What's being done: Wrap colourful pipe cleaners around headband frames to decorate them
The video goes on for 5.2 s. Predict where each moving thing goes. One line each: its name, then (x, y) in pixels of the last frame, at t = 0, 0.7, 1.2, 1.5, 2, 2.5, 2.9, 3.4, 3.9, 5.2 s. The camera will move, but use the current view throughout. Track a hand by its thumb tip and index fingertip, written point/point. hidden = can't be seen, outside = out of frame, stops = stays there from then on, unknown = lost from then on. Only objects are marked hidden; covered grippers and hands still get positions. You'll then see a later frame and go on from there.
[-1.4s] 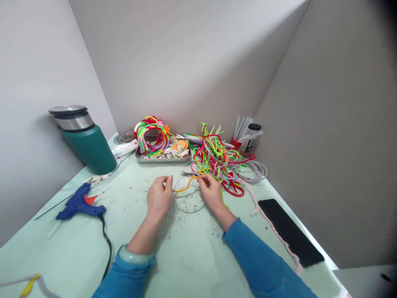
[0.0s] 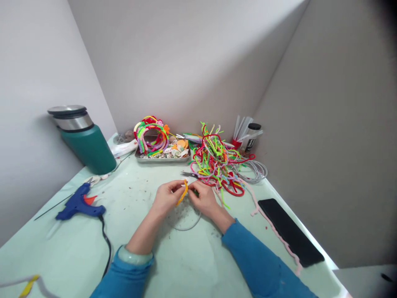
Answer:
orange pipe cleaner: (184, 194) (172, 178) (165, 179) (167, 180) (168, 196) (162, 195) (162, 196) (162, 184) (164, 182) (167, 179)
white headband frame: (185, 229) (184, 230) (185, 231) (185, 232) (185, 229) (183, 230) (183, 232) (182, 240) (183, 241) (184, 232)
left hand: (187, 187)/(188, 183) (172, 174)/(175, 171) (156, 170)/(159, 165) (156, 169)/(157, 164) (187, 192)/(186, 184) (184, 189)/(183, 189) (184, 189)/(183, 190) (185, 190)/(182, 191) (185, 190)/(182, 192) (184, 191)/(188, 188)

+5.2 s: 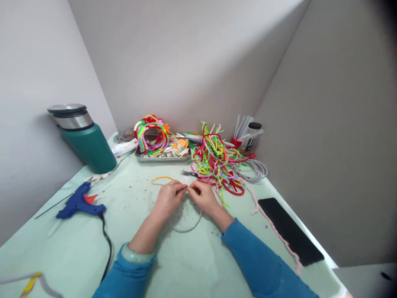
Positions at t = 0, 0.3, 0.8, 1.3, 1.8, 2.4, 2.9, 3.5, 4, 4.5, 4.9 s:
orange pipe cleaner: (167, 178) (166, 180) (156, 192) (185, 197) (179, 215) (180, 200) (175, 192) (176, 184) stops
left hand: (184, 190)/(189, 188) (185, 190)/(189, 190) (185, 190)/(187, 191) (185, 194)/(186, 194) (186, 194)/(188, 193) (188, 188)/(188, 195) (183, 181)/(185, 201) (186, 188)/(184, 200) (186, 189)/(184, 198) (186, 187)/(181, 201) (184, 187)/(182, 197)

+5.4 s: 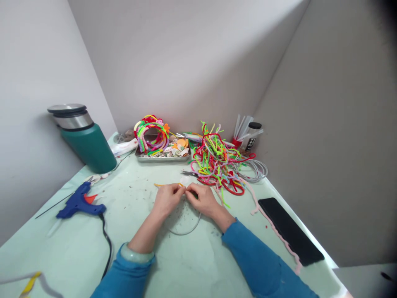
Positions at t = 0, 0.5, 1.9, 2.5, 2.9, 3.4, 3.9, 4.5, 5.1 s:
orange pipe cleaner: (179, 185) (173, 180) (154, 203) (185, 198) (185, 198) (187, 199) (185, 199) (183, 201) (169, 188)
left hand: (184, 187)/(183, 195) (184, 189)/(188, 186) (184, 189)/(186, 190) (186, 194)/(187, 195) (184, 196)/(186, 196) (185, 197)/(185, 195) (188, 194)/(187, 193) (189, 191)/(187, 191) (185, 185)/(185, 195)

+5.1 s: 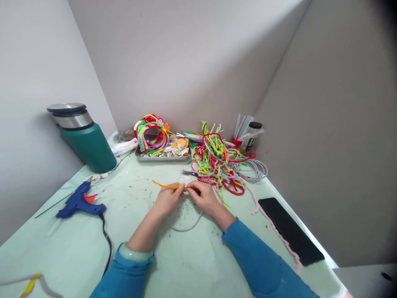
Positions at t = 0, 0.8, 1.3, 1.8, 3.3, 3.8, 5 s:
left hand: (185, 185)/(185, 195) (185, 188)/(181, 198) (186, 187)/(182, 198) (185, 182)/(183, 195) (185, 189)/(187, 187) stops

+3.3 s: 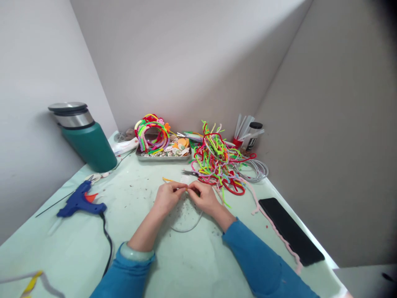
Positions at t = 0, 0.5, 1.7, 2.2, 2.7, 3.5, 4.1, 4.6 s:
orange pipe cleaner: (170, 180) (169, 181) (170, 181) (169, 180) (167, 181) (187, 188) stops

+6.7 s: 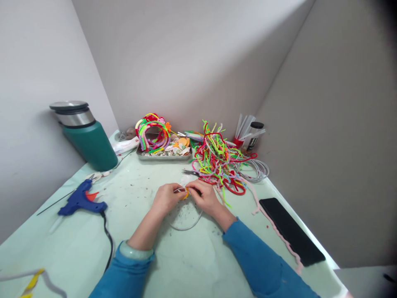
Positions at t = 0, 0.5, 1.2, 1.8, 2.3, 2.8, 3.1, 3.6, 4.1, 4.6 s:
orange pipe cleaner: (186, 195) (187, 194) (173, 180) (173, 181) (173, 179) (174, 176) (174, 176) (175, 178) (178, 174) (183, 178)
left hand: (185, 192)/(185, 193) (186, 191)/(187, 189) (186, 183)/(186, 191) (187, 185)/(187, 189) (186, 186)/(183, 196) (185, 184)/(182, 191) (184, 182)/(182, 190) (184, 184)/(181, 189) (184, 185)/(185, 184) (185, 187)/(189, 185)

